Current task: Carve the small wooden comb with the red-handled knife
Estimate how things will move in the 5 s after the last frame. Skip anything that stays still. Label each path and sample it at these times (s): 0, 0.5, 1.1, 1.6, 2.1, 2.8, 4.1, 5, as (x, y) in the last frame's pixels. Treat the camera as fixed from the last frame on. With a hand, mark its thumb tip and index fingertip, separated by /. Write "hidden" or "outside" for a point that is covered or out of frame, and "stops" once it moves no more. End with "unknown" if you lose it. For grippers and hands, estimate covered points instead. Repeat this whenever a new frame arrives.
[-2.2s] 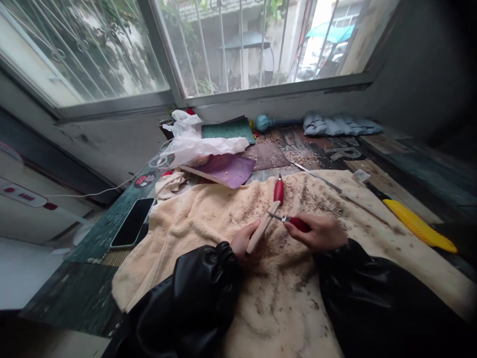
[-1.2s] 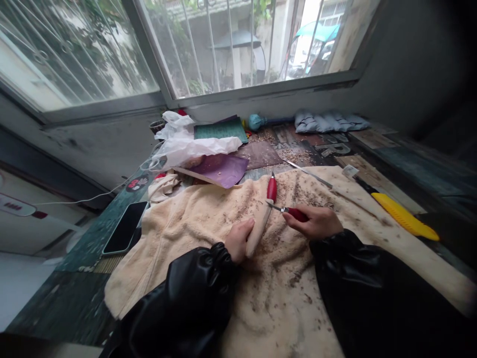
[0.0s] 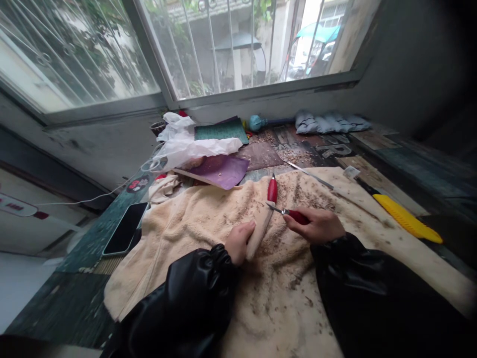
small wooden comb: (259, 232) (260, 230) (260, 231) (260, 231) (260, 231) (259, 230) (240, 219) (238, 216)
left hand: (257, 221)/(252, 237) (254, 222)/(250, 237) (254, 222)/(249, 238) (254, 222)/(249, 238) (253, 222)/(250, 236) (254, 222)/(250, 237) (237, 212)/(243, 232) (237, 219)/(259, 219)

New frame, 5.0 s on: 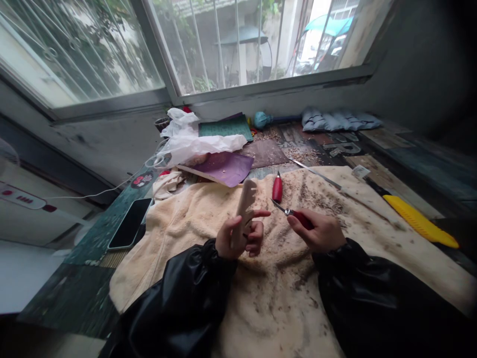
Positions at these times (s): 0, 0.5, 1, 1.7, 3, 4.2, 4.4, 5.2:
small wooden comb: (243, 214) (257, 222) (260, 220) (260, 220) (258, 220) (260, 224) stops
red-handled carving knife: (294, 216) (282, 229) (277, 231) stops
left hand: (241, 216)/(264, 217) (267, 231)/(267, 220) (268, 232)/(266, 222) (268, 227)/(269, 226) (267, 225)/(265, 232) unknown
right hand: (288, 218)/(294, 223) (278, 234)/(282, 232) (274, 238)/(276, 234) stops

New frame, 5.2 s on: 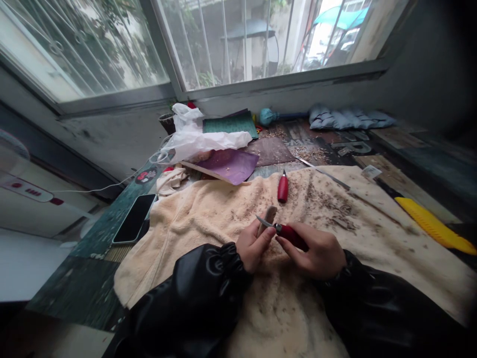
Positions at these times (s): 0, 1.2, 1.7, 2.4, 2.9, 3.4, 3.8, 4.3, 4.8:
red-handled carving knife: (285, 232) (287, 232) (282, 233) (283, 232) (287, 231) (286, 232) (287, 231) (294, 227) (289, 231)
left hand: (273, 228)/(276, 230) (276, 228)/(276, 236) (274, 229)/(275, 223) (272, 227)/(272, 234) (274, 227)/(276, 222) (274, 226)/(278, 223) (274, 228)/(276, 220) (271, 226)/(270, 212) (272, 228)/(264, 203)

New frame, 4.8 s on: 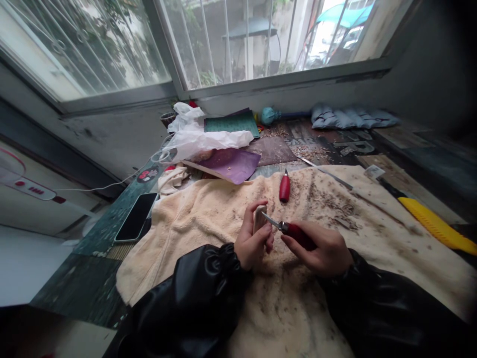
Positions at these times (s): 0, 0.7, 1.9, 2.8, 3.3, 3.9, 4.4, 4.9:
left hand: (274, 227)/(266, 203) (278, 229)/(276, 209) (276, 227)/(274, 212) stops

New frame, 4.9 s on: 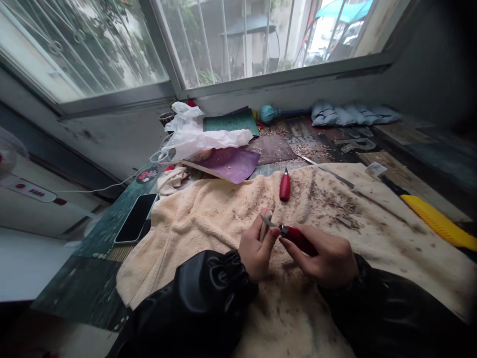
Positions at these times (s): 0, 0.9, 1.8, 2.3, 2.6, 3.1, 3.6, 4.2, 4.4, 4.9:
small wooden comb: (265, 227) (264, 226) (264, 227) (266, 230) (266, 232) (265, 234) (267, 232) (266, 237) (267, 237) (258, 240)
red-handled carving knife: (291, 234) (293, 235) (293, 235) (291, 236) (292, 238) (293, 239) (292, 238) (293, 235) (294, 233) (305, 219)
left hand: (276, 227)/(272, 210) (278, 227)/(273, 212) (278, 228)/(271, 212) (278, 230)/(280, 220) (279, 232)/(280, 221) (282, 236)/(281, 221) (279, 234)/(276, 213) (282, 235)/(282, 230) (285, 236)/(283, 225) (262, 219)/(277, 209)
right hand: (284, 241)/(290, 237) (286, 240)/(294, 240) (286, 243)/(293, 241) (284, 244)/(291, 241) (283, 245)/(290, 240) (285, 247)/(290, 244) (285, 246)/(292, 246) (287, 242)/(292, 244) (289, 238)/(293, 240) (298, 223)/(298, 230)

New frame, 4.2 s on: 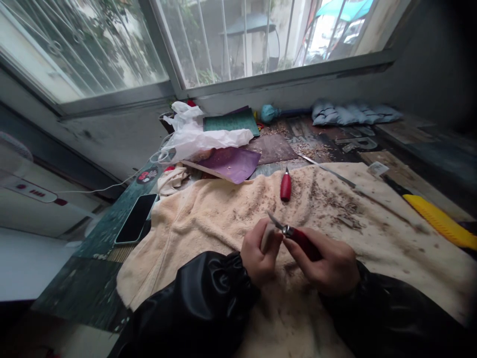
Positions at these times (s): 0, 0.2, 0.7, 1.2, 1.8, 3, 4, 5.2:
small wooden comb: (267, 238) (268, 237) (259, 240) (272, 253) (272, 220) stops
red-handled carving knife: (294, 236) (295, 233) (306, 219) (312, 225) (303, 222) (289, 234) (290, 231) (289, 236)
left hand: (283, 236)/(283, 231) (286, 236)/(284, 225) (263, 220)/(278, 209) (274, 226)/(307, 230) (281, 237)/(282, 218) (282, 232)/(285, 228) (281, 229)/(281, 231) (282, 232)/(280, 219)
right hand: (288, 242)/(293, 245) (290, 238)/(294, 241) (299, 223)/(299, 230) (293, 228)/(291, 225) (298, 225)/(296, 224) (286, 240)/(282, 230) (286, 237)/(289, 236) (286, 242)/(295, 245)

